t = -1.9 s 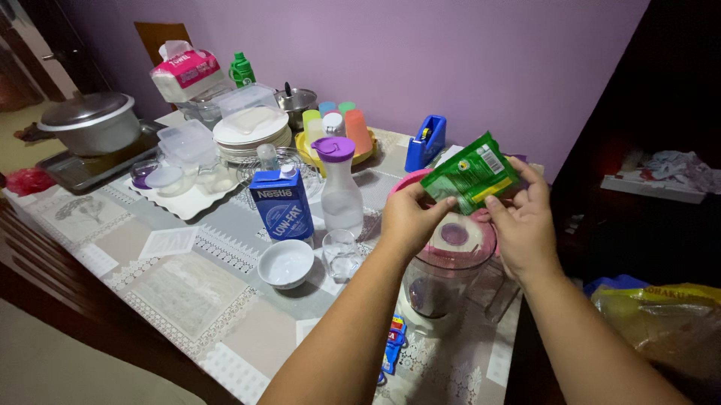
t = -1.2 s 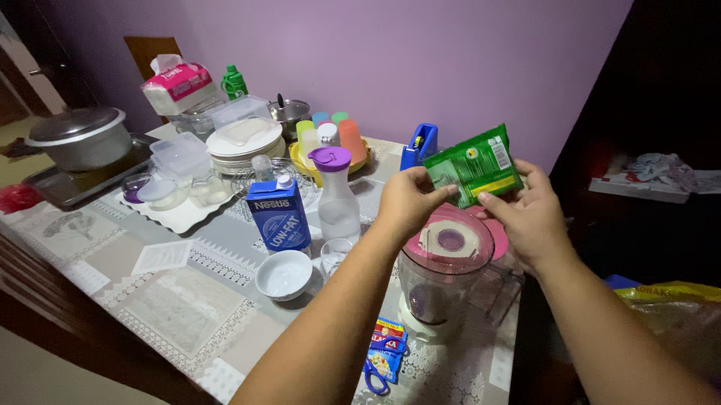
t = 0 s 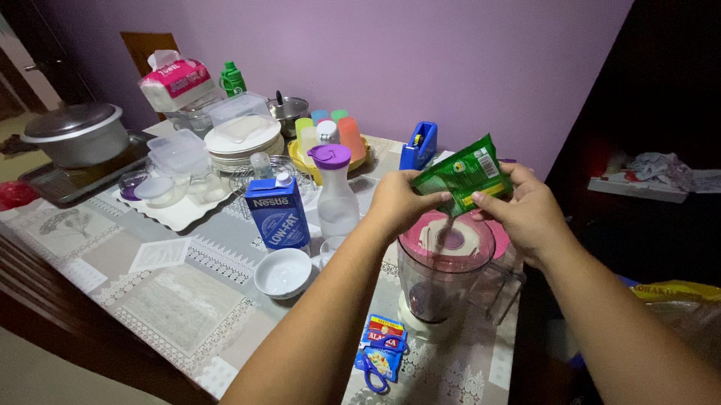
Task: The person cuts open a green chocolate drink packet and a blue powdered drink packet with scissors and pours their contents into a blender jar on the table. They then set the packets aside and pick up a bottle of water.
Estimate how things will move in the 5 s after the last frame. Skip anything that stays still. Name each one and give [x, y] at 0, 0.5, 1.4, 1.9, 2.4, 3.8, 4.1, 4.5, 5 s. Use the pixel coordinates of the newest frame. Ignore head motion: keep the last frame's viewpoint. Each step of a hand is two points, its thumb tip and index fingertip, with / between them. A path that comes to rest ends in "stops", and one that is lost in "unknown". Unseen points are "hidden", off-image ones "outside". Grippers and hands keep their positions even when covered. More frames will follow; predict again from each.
left hand: [447, 199]/[436, 192] [447, 198]/[435, 191] [446, 209]/[436, 197] [443, 204]/[428, 197] [442, 213]/[436, 193] [450, 204]/[439, 194] [449, 197]/[432, 185] [449, 205]/[437, 188] [450, 205]/[440, 194]
right hand: [478, 194]/[488, 167] [476, 194]/[482, 166] [481, 194]/[484, 179] [479, 194]/[481, 179] [478, 200]/[479, 171] [476, 202]/[474, 179] [484, 197]/[482, 180] [476, 198]/[473, 178] [478, 198]/[476, 180]

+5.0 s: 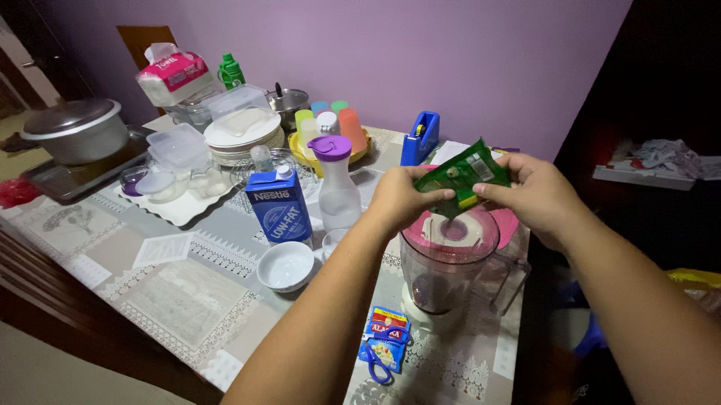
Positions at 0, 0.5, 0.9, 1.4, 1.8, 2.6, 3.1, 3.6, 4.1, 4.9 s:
green chocolate drink packet: [463, 179] [464, 179] [464, 181] [463, 179] [465, 182] [465, 184] [463, 186] [465, 191] [463, 193] [461, 197]
right hand: [480, 188]/[478, 170] [484, 187]/[485, 170] [484, 187]/[481, 170] [484, 189]/[482, 171] [482, 192]/[479, 173] [478, 191]/[480, 180] [479, 187]/[478, 170] [480, 190]/[476, 174] [474, 196]/[475, 189] [471, 199]/[472, 196]

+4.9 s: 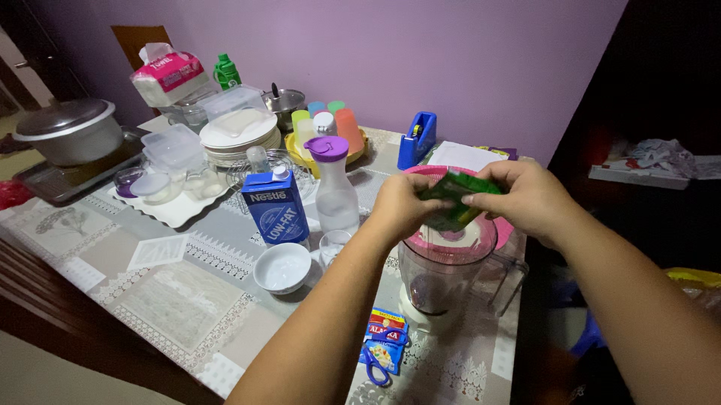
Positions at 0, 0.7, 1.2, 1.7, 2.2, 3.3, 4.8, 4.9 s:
green chocolate drink packet: [458, 198] [460, 200] [459, 210] [455, 203] [457, 204] [444, 200] stops
left hand: [450, 206]/[446, 196] [447, 211]/[435, 201] [449, 218]/[436, 208] [454, 211]/[444, 203] [454, 211]/[443, 194] [442, 207]/[436, 194] [442, 213]/[439, 202] [444, 219]/[428, 210]

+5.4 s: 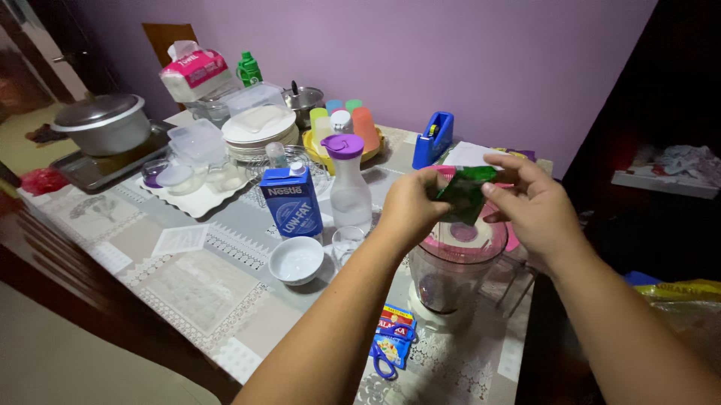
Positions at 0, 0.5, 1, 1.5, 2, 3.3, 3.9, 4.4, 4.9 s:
green chocolate drink packet: [465, 191] [465, 196] [476, 199] [473, 201] [468, 192] [402, 215] [342, 273] [346, 330] [322, 335]
left hand: [450, 207]/[443, 191] [455, 207]/[451, 195] [460, 214]/[457, 201] [450, 207]/[453, 196] [464, 203]/[449, 162] [378, 216]/[359, 184] [325, 274]/[319, 257] [337, 316]/[330, 288] [370, 346]/[374, 314]
right hand: [487, 189]/[485, 161] [489, 198]/[487, 179] [497, 203]/[495, 186] [486, 204]/[483, 193] [484, 202]/[489, 196] [425, 218]/[420, 213] [373, 283]/[387, 264] [379, 324]/[392, 297] [394, 346]/[414, 316]

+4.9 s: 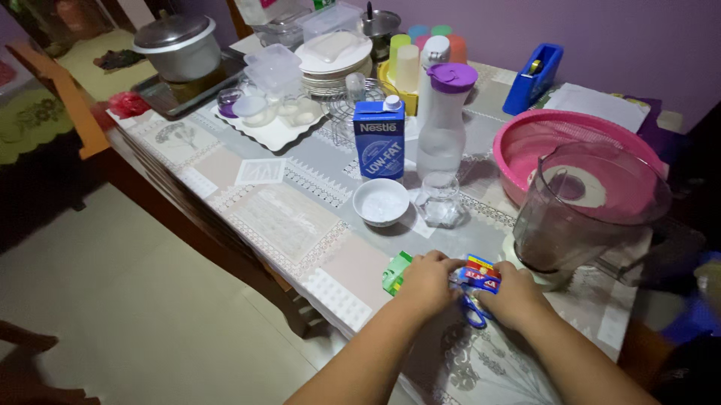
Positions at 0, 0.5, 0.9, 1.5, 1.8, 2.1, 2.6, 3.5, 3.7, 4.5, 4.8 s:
blue Alaska powdered drink packet: [479, 283] [479, 285] [475, 286] [476, 286] [470, 290] [466, 288] [484, 257] [528, 224] [533, 219] [520, 222] [508, 224]
blue-handled scissors: [470, 301] [468, 305] [464, 301] [463, 302] [473, 310] [466, 316] [465, 322] stops
left hand: [459, 295]/[464, 264] [469, 321]/[472, 297] [465, 323]/[469, 299] [467, 321]/[469, 290] [465, 323]/[466, 300] [461, 323]/[460, 304] [473, 287]/[455, 248] [527, 191]/[521, 189] [529, 186]/[518, 183] [521, 186]/[511, 182] [508, 190]/[492, 178]
right hand: [477, 298]/[499, 272] [486, 289]/[488, 283] [488, 281]/[483, 280] [484, 289]/[481, 293] [485, 286]/[477, 287] [486, 284]/[478, 285] [497, 250]/[493, 246] [533, 192]/[529, 174] [550, 176]/[543, 171] [535, 191]/[534, 189] [528, 199]/[526, 193]

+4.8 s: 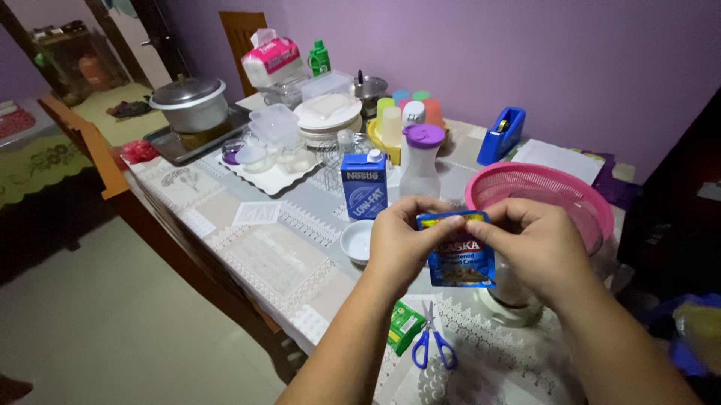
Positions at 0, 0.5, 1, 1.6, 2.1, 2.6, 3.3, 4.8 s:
blue Alaska powdered drink packet: [457, 249] [453, 264] [421, 309] [415, 334] [417, 323] [418, 291] [429, 217] [460, 189]
blue-handled scissors: [431, 336] [431, 336] [431, 336] [438, 326] [444, 335] [448, 328] [480, 184] [563, 209]
left hand: [457, 222]/[447, 213] [453, 247]/[448, 242] [424, 291]/[422, 289] [421, 316]/[413, 319] [430, 304]/[428, 308] [432, 271]/[432, 273] [444, 190]/[448, 191] [484, 155]/[480, 154]
right hand: [477, 230]/[477, 226] [465, 234]/[463, 236] [436, 300]/[451, 302] [444, 356]/[454, 348] [453, 349]/[466, 345] [468, 346]/[478, 346] [519, 231]/[515, 231] [543, 245]/[544, 241]

